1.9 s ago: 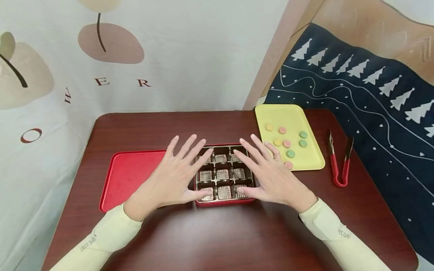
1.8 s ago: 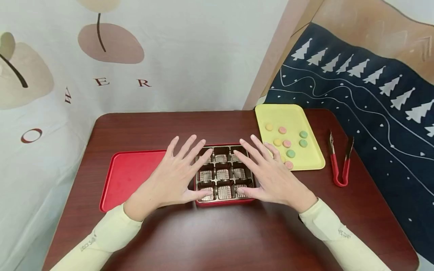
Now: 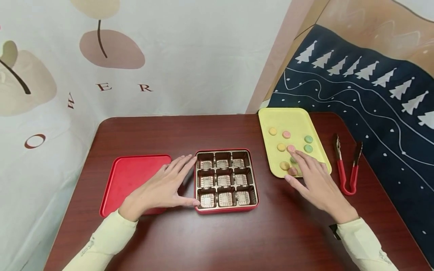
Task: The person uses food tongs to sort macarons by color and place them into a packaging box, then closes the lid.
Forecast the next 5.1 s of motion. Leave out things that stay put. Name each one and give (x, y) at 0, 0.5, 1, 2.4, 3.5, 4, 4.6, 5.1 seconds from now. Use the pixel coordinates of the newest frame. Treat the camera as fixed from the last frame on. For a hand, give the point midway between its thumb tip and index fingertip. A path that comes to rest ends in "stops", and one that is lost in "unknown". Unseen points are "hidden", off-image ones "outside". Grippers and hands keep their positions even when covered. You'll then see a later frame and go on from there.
red-handled metal tongs: (347, 166) (347, 166) (347, 166) (360, 165) (330, 174) (324, 175) stops
right hand: (283, 165) (320, 162) (339, 164) (359, 174) (326, 178) (321, 181) stops

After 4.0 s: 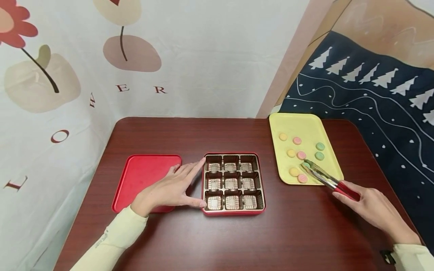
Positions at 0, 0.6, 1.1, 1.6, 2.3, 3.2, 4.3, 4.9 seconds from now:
red-handled metal tongs: (333, 183) (334, 183) (332, 183) (314, 185) (291, 202) (283, 211) (298, 202) (317, 195)
green macaron: (307, 164) (311, 166) (309, 165) (289, 168) (261, 188) (254, 200) (250, 202) (250, 202)
right hand: (332, 189) (332, 190) (330, 189) (314, 194) (291, 209) (281, 216) (296, 210) (318, 201)

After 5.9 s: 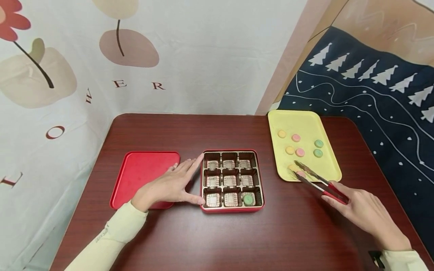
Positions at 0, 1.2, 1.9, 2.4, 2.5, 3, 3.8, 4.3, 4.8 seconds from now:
red-handled metal tongs: (322, 187) (320, 178) (298, 173) (279, 175) (278, 178) (273, 184) (277, 186) (287, 181) (305, 179)
pink macaron: (301, 175) (300, 166) (276, 161) (257, 168) (256, 170) (252, 176) (247, 178) stops
right hand: (322, 192) (320, 185) (298, 179) (278, 183) (277, 184) (272, 189) (276, 190) (288, 188) (307, 186)

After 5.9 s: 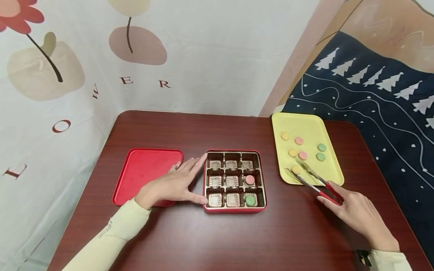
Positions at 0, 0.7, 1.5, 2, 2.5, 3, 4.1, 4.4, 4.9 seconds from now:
red-handled metal tongs: (319, 185) (321, 186) (319, 186) (315, 181) (304, 173) (293, 169) (276, 171) stops
yellow macaron: (296, 170) (298, 170) (299, 170) (295, 165) (284, 158) (273, 154) (254, 159) (249, 165) (249, 165)
right hand: (318, 191) (318, 192) (317, 192) (313, 186) (303, 180) (292, 176) (275, 178) stops

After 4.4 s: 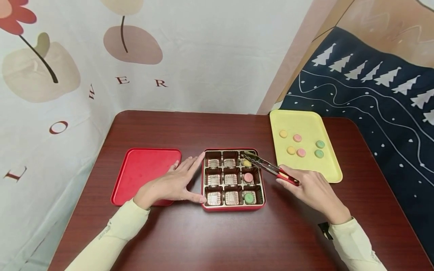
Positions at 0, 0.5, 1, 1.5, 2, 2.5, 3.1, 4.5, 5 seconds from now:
red-handled metal tongs: (274, 170) (275, 172) (286, 169) (300, 164) (302, 163) (302, 166) (305, 168) (285, 164) (268, 168)
yellow macaron: (291, 151) (291, 151) (291, 151) (291, 151) (291, 151) (291, 151) (291, 152) (269, 147) (250, 152)
right hand: (273, 177) (275, 178) (287, 178) (299, 173) (301, 177) (301, 181) (302, 175) (280, 173) (265, 174)

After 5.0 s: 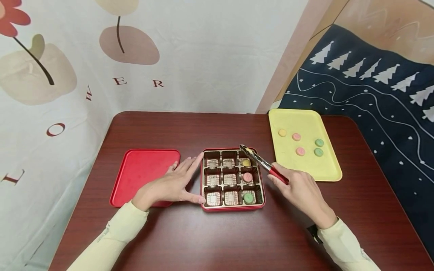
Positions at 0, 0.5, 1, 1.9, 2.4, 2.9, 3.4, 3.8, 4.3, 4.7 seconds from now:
red-handled metal tongs: (267, 167) (259, 167) (255, 170) (253, 170) (253, 170) (266, 167) (283, 164) (295, 163) (305, 165) (308, 165)
yellow macaron: (249, 151) (240, 155) (234, 157) (230, 163) stops
right hand: (265, 173) (257, 174) (252, 175) (251, 174) (254, 175) (265, 176) (280, 174) (293, 173) (304, 175) (308, 176)

